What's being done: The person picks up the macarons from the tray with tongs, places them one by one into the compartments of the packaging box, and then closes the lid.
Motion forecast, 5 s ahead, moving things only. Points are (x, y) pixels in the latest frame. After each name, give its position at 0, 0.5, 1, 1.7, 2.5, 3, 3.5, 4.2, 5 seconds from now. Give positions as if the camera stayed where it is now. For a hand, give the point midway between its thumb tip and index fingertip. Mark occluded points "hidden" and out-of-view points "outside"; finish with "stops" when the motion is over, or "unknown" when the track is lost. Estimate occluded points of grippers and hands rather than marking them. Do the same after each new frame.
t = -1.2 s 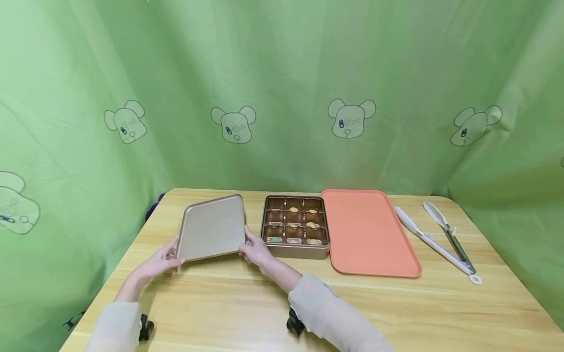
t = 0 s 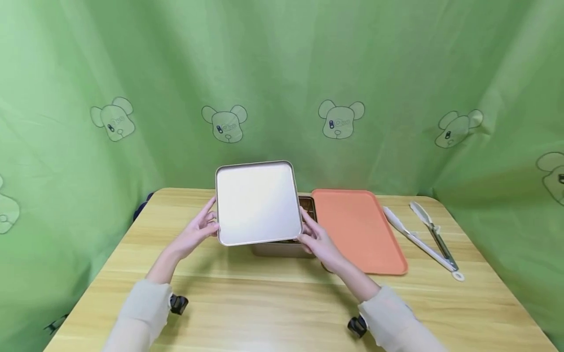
square metal box lid: (258, 203) (276, 205) (284, 215) (288, 215) stops
left hand: (233, 210) (252, 206) (257, 210) (260, 211) (260, 211) (260, 212) (261, 209) (263, 212) (266, 214)
right hand: (312, 219) (333, 225) (343, 214) (346, 205) (346, 207) (345, 212) (343, 211) (348, 212) (344, 217)

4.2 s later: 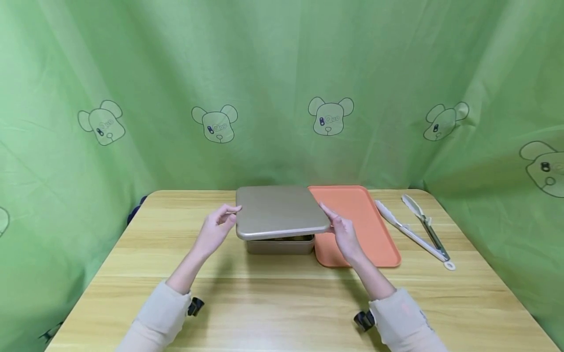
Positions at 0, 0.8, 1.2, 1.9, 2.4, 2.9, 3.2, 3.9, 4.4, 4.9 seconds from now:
right hand: (340, 207) (336, 213) (334, 214) (329, 211) (329, 211) (324, 212) stops

